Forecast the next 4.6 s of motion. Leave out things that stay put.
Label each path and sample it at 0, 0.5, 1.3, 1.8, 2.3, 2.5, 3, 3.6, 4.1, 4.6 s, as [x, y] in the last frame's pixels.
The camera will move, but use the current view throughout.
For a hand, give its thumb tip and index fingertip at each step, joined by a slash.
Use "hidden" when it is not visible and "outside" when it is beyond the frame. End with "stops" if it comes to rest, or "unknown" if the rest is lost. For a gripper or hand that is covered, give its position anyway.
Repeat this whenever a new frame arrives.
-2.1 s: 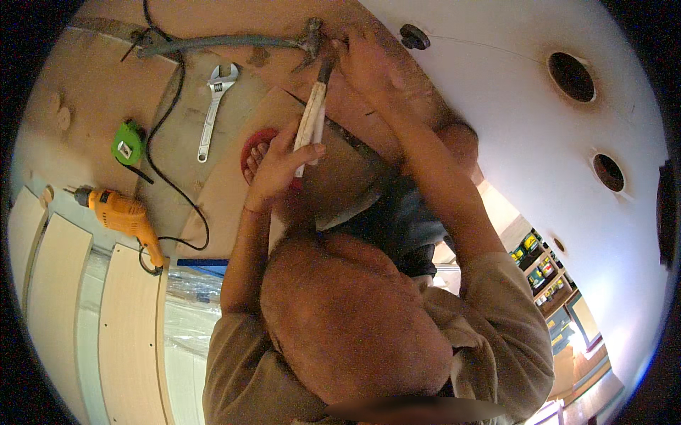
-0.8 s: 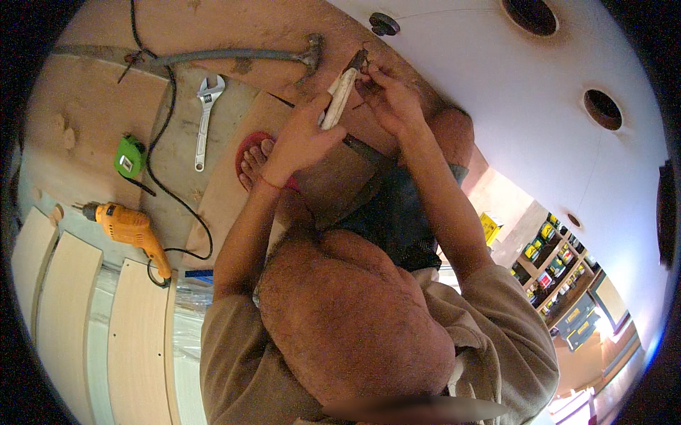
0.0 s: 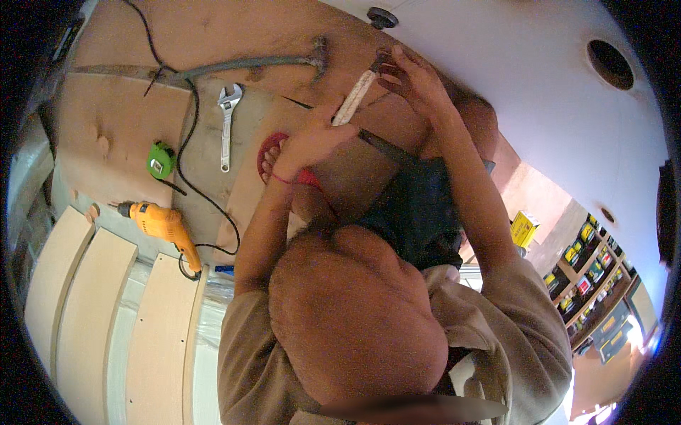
pliers with white handles: [360, 90] [363, 93] [366, 81] [368, 77] [373, 76] [373, 77] [370, 71] [368, 77] stops
small bent metal wire: [383, 51] [382, 54] [384, 39] [381, 35] [385, 33] [385, 33] hidden hidden hidden hidden
left hand: [356, 129]/[351, 108] [363, 130]/[356, 109] [357, 95]/[374, 83] [360, 86]/[384, 76] [365, 87]/[385, 77] [363, 91]/[383, 79] [365, 84]/[378, 74] [360, 93]/[372, 85] [381, 101]/[382, 95] [377, 102]/[377, 97]
right hand: [393, 52]/[384, 52] [387, 49]/[380, 50] [392, 44]/[381, 45] [380, 45]/[373, 48] [388, 39]/[379, 44] [386, 40]/[380, 40] [388, 36]/[381, 35] [382, 42]/[381, 35] [384, 28]/[366, 39] [383, 27]/[373, 42]

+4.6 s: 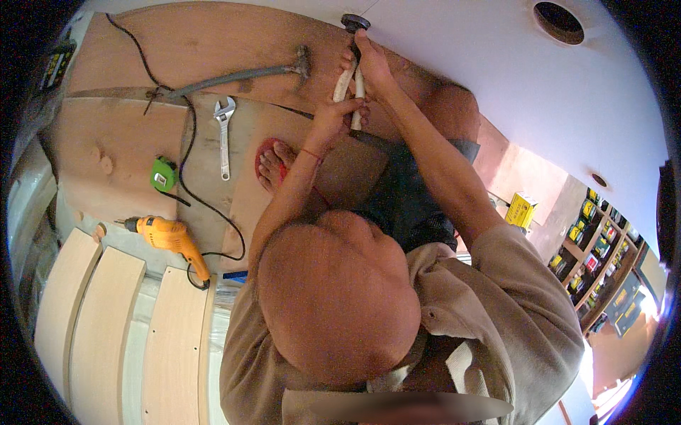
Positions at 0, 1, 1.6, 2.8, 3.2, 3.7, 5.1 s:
pliers with white handles: [351, 82] [357, 84] [354, 78] [315, 112] [312, 110] [312, 109] [305, 98]
left hand: [360, 100]/[359, 96] [365, 112]/[363, 106] [360, 92]/[367, 92] [322, 128]/[323, 135] [321, 124]/[324, 126] [319, 126]/[321, 128] [315, 120]/[309, 124]
right hand: [358, 31]/[350, 46] [363, 46]/[356, 55] [365, 38]/[357, 42] [358, 49]/[351, 53] [345, 32]/[338, 35] [339, 28]/[333, 35] [348, 41]/[343, 42]

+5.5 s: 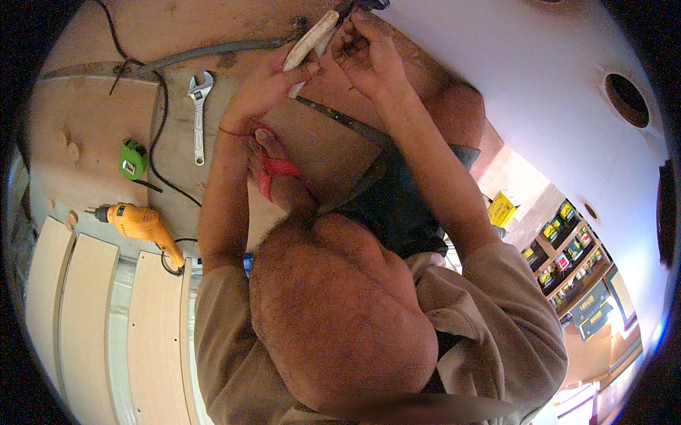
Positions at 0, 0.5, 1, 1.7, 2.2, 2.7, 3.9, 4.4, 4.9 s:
pliers with white handles: [316, 40] [315, 40] [320, 40] [333, 49] [320, 41] [314, 36] [338, 81] [350, 72] [369, 66]
small bent metal wire: hidden hidden hidden hidden hidden hidden [339, 31] [367, 19] [368, 15]
left hand: [319, 67]/[314, 56] [322, 68]/[317, 61] [327, 71]/[321, 55] [337, 82]/[336, 50] [322, 72]/[320, 70] [307, 74]/[313, 59] [343, 91]/[355, 85] [344, 83]/[366, 75] [373, 68]/[390, 65]
right hand: [358, 19]/[351, 24] [357, 19]/[341, 23] [359, 6]/[340, 12] [332, 20]/[330, 24] [380, 12]/[362, 10] [372, 15]/[354, 13] [334, 34]/[321, 28] [362, 22]/[341, 29] [362, 16]/[347, 29]

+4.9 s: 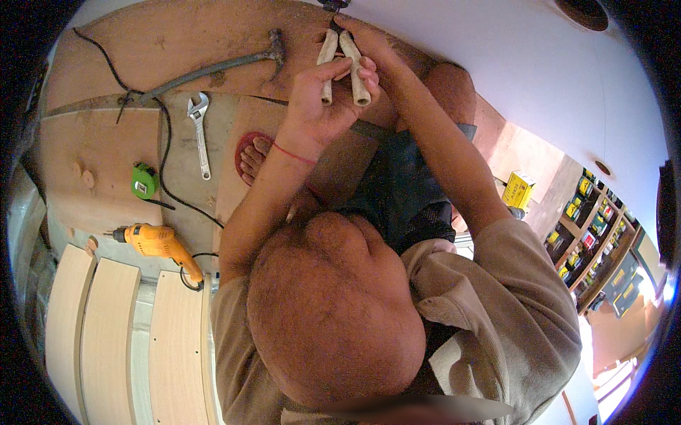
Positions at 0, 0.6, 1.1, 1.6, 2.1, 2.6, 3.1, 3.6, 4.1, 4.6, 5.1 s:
pliers with white handles: [340, 58] [350, 53] [343, 54] [334, 62] [333, 64] [333, 62] [339, 57] [318, 60] [330, 46] [329, 38] [309, 58]
small bent metal wire: [335, 15] [337, 14] [336, 14] hidden hidden hidden [332, 15] [301, 21] hidden hidden hidden
left hand: [344, 59]/[361, 54] [358, 48]/[366, 46] [351, 50]/[365, 48] [336, 75]/[351, 67] [333, 83]/[348, 67] [332, 86]/[336, 71] [341, 66]/[355, 60] [313, 63]/[325, 60] [325, 38]/[337, 38] [317, 38]/[331, 29] [297, 70]/[316, 50]
right hand: [334, 19]/[323, 33] [340, 20]/[333, 34] [341, 16]/[326, 29] [344, 22]/[334, 29] [346, 19]/[335, 30] [342, 23]/[343, 24] [334, 12]/[319, 28] [312, 17]/[300, 35] [325, 10]/[317, 23] [330, 1]/[318, 14] [325, 14]/[319, 26]

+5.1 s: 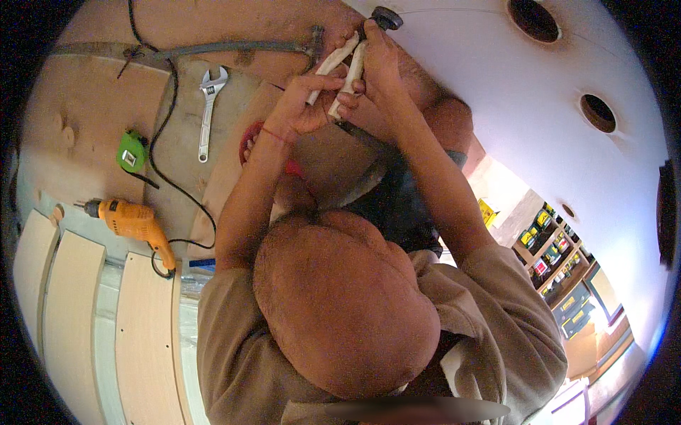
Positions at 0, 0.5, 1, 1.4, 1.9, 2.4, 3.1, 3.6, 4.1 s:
pliers with white handles: [346, 66] [356, 61] [365, 65] [350, 62] [354, 58] [355, 94] [381, 72] [381, 69] [371, 73]
small bent metal wire: hidden hidden hidden hidden hidden [369, 52] [381, 35] [382, 33] hidden
left hand: [341, 77]/[361, 62] [350, 76]/[363, 60] [366, 70]/[376, 60] [344, 75]/[357, 59] [359, 66]/[367, 52] [355, 103]/[368, 99] [399, 80]/[404, 73] [396, 81]/[403, 78] [380, 86]/[391, 76]
right hand: [371, 27]/[356, 35] [370, 26]/[354, 37] [373, 34]/[360, 43] [369, 34]/[353, 46] [361, 23]/[343, 32] [364, 55]/[349, 65] [371, 32]/[361, 42] [377, 29]/[363, 39] [381, 31]/[365, 42]

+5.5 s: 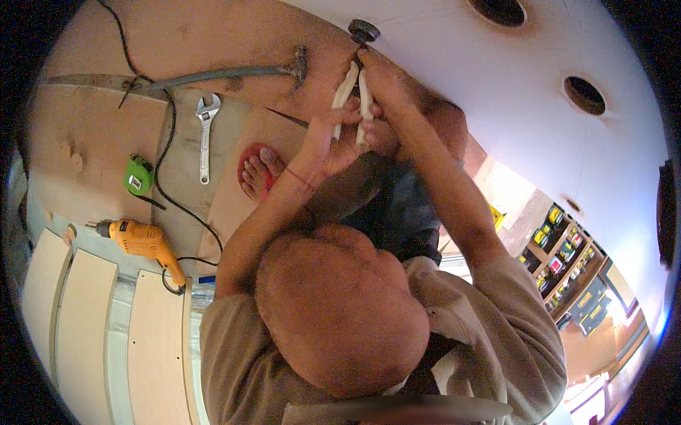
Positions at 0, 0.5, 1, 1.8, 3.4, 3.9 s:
pliers with white handles: [355, 91] [343, 109] [355, 77] [334, 80] [362, 92] [369, 82]
small bent metal wire: hidden [338, 67] hidden hidden [360, 53] [363, 47]
left hand: [354, 113]/[363, 103] [351, 123]/[359, 114] [358, 81]/[369, 78] [331, 100]/[346, 88] [361, 105]/[373, 97] [368, 96]/[380, 83]
right hand: [358, 48]/[353, 58] [343, 74]/[334, 86] [348, 35]/[336, 46] [350, 33]/[335, 51] [362, 50]/[351, 59] [363, 43]/[353, 55]

